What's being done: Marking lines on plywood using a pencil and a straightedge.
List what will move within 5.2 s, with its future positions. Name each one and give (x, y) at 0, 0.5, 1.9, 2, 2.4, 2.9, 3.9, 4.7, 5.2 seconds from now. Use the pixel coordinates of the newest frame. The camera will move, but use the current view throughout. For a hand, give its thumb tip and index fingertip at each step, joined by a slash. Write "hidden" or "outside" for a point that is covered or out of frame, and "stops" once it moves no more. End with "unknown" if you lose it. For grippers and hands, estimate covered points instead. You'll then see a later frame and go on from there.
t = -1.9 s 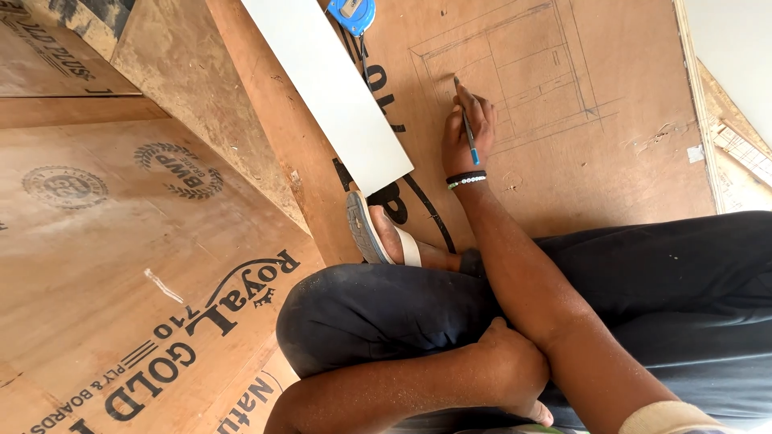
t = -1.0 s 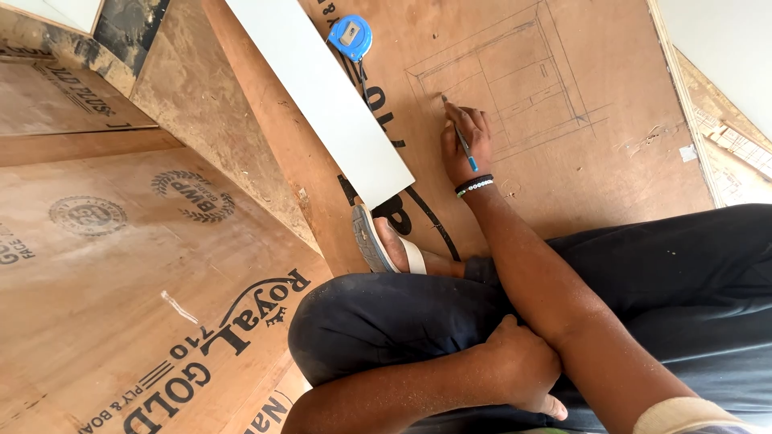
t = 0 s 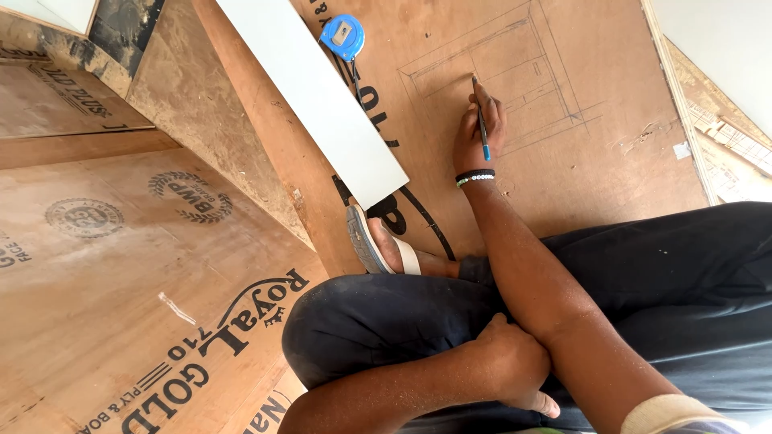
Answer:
dark pencil with blue end: (481, 118) hidden (668, 58) (665, 64) (641, 71) (654, 50) (545, 147) (551, 149) (606, 133)
left hand: (554, 420)/(527, 382) (561, 407)/(544, 355) (618, 316)/(577, 332) (616, 316)/(575, 331) (602, 322)/(562, 334) (581, 335)/(547, 341) (572, 319)/(545, 334) (574, 322)/(546, 335) (573, 331)/(554, 330)
right hand: (478, 109)/(477, 86) (403, 183)/(387, 175) (621, 86)/(614, 94) (621, 87)/(615, 96) (607, 91)/(598, 109) (604, 51)/(587, 56) (524, 137)/(517, 127) (533, 137)/(523, 128) (588, 120)/(584, 115)

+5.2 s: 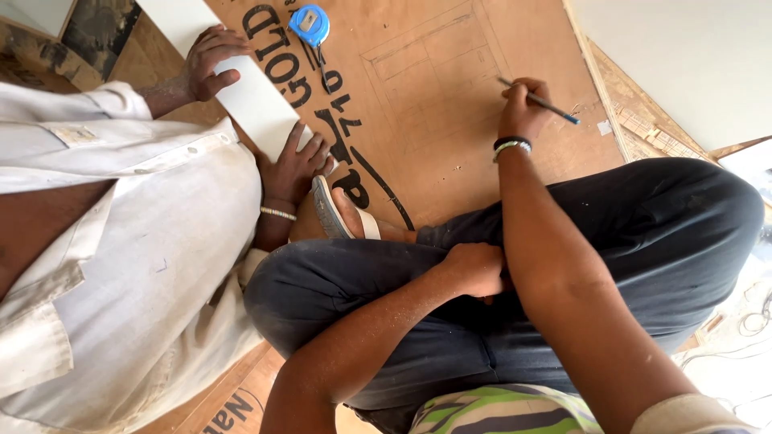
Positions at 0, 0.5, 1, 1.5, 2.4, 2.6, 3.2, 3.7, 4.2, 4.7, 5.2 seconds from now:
dark pencil with blue end: (538, 100) (516, 102) (521, 101) (527, 99) (487, 105) (484, 106) (469, 94) (465, 95) (469, 93) (483, 90) (494, 86)
left hand: (516, 281)/(500, 285) (512, 277)/(497, 292) (510, 278)/(496, 285) (510, 279)/(498, 275) (519, 273)/(498, 290) (517, 273)/(498, 291) (510, 280)/(497, 292) (512, 282)/(497, 296) stops
right hand: (521, 88)/(517, 84) (503, 93)/(496, 87) (507, 91)/(501, 85) (515, 86)/(510, 80) (472, 96)/(468, 93) (466, 98)/(462, 95) (458, 87)/(454, 76) (452, 88)/(448, 77) (460, 86)/(457, 73) (473, 81)/(470, 68) (485, 77)/(483, 62)

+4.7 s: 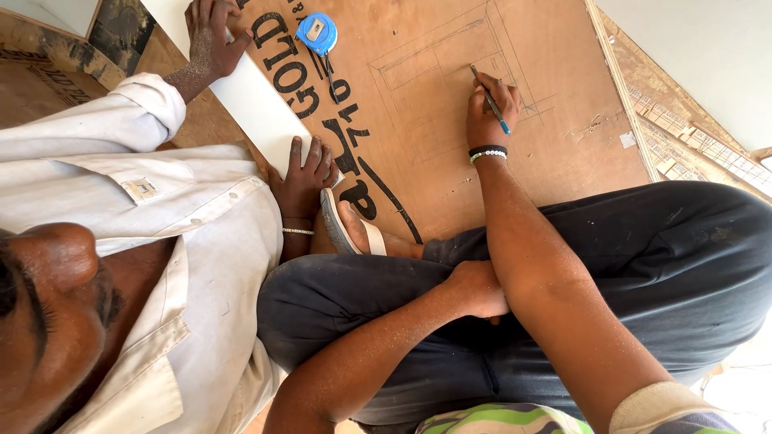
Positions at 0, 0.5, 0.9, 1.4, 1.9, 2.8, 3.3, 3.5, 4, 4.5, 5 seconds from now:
dark pencil with blue end: (490, 100) (501, 96) (509, 90) (456, 101) (410, 110) (450, 87) (435, 92) (426, 96) (408, 107) (506, 22) (527, 102)
left hand: (521, 299)/(502, 312) (520, 302)/(499, 316) (519, 304)/(503, 309) (517, 299)/(504, 310) (525, 298)/(506, 307) (522, 298)/(502, 303) (522, 296)/(502, 306) (521, 296)/(502, 304) (513, 299)/(500, 308) (531, 308)/(500, 316) (464, 197)/(445, 173)
right hand: (479, 91)/(477, 77) (493, 86)/(490, 71) (502, 84)/(499, 68) (444, 92)/(441, 77) (401, 103)/(398, 87) (441, 77)/(440, 61) (427, 83)/(425, 69) (418, 88)/(414, 75) (399, 100)/(394, 84) (494, 7)/(472, 18) (500, 98)/(494, 95)

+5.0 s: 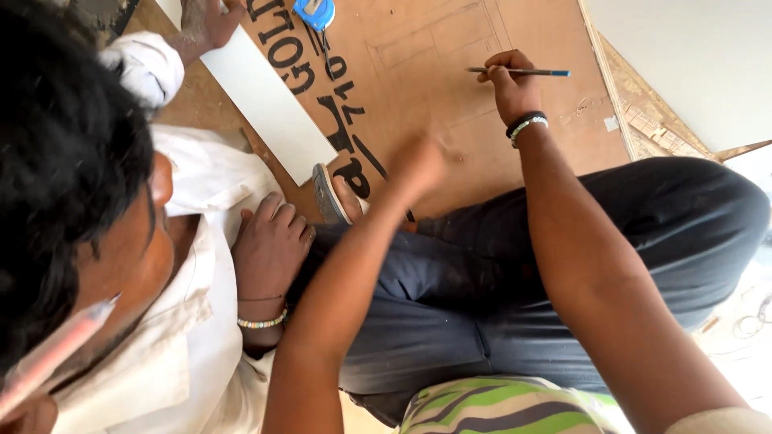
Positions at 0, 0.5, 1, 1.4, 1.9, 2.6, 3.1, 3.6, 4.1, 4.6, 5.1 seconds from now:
dark pencil with blue end: (519, 71) (505, 96) (501, 98) (503, 94) (574, 43) (541, 84) (501, 95) (481, 127) (416, 172) (424, 158) (424, 156)
left hand: (458, 163)/(440, 141) (394, 158)/(365, 99) (394, 159)/(366, 99) (394, 159)/(365, 99) (393, 160)/(365, 101) (395, 155)/(368, 99) (394, 155)/(368, 99) (391, 149)/(368, 98) stops
right hand: (494, 67)/(488, 64) (487, 89)/(483, 84) (482, 90)/(476, 88) (483, 88)/(476, 85) (551, 30)/(539, 26) (525, 76)/(510, 83) (479, 97)/(475, 96) (461, 119)/(456, 113) (410, 160)/(405, 141) (418, 155)/(418, 134) (415, 152)/(415, 131)

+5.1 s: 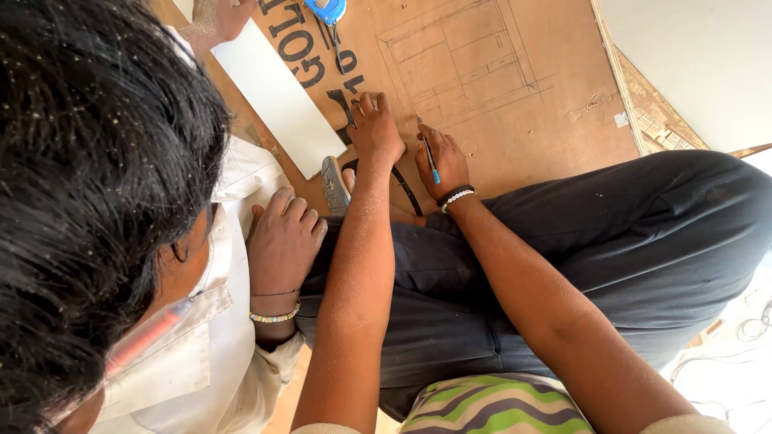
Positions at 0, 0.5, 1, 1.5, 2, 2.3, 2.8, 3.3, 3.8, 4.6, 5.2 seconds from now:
dark pencil with blue end: (429, 151) (433, 147) (450, 135) (459, 131) (463, 129) (467, 127) (468, 112) (466, 114) (436, 135) (444, 132) (462, 121)
right hand: (421, 146)/(421, 125) (429, 140)/(430, 120) (444, 132)/(447, 112) (454, 126)/(458, 106) (458, 124)/(462, 104) (462, 121)/(465, 99) (464, 109)/(463, 87) (462, 109)/(460, 88) (434, 131)/(428, 109) (437, 130)/(434, 110) (459, 118)/(458, 97)

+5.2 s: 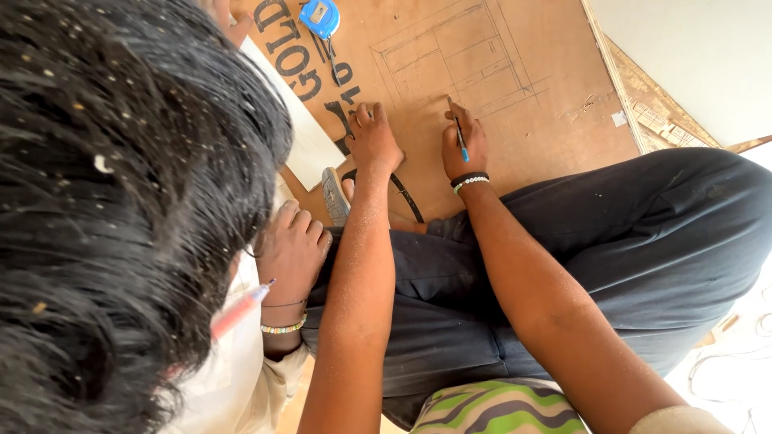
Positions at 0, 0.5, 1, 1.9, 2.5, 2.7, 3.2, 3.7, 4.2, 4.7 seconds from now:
dark pencil with blue end: (457, 128) (433, 174) (434, 165) (441, 162) (463, 147) (469, 144) (475, 139) (540, 84) (615, 21) (604, 35)
left hand: (399, 156)/(376, 105) (402, 155)/(376, 104) (403, 153)/(378, 104) (407, 155)/(379, 104) (409, 155)/(379, 103) (409, 155)/(379, 102) (411, 151)/(381, 100) (411, 150)/(381, 99) (429, 160)/(377, 86) (434, 160)/(382, 73)
right hand: (454, 125)/(452, 104) (429, 166)/(429, 144) (428, 164)/(431, 147) (437, 158)/(441, 141) (458, 142)/(463, 131) (464, 139)/(468, 128) (470, 134)/(476, 122) (560, 50)/(558, 43) (580, 33)/(571, 41) (578, 44)/(568, 50)

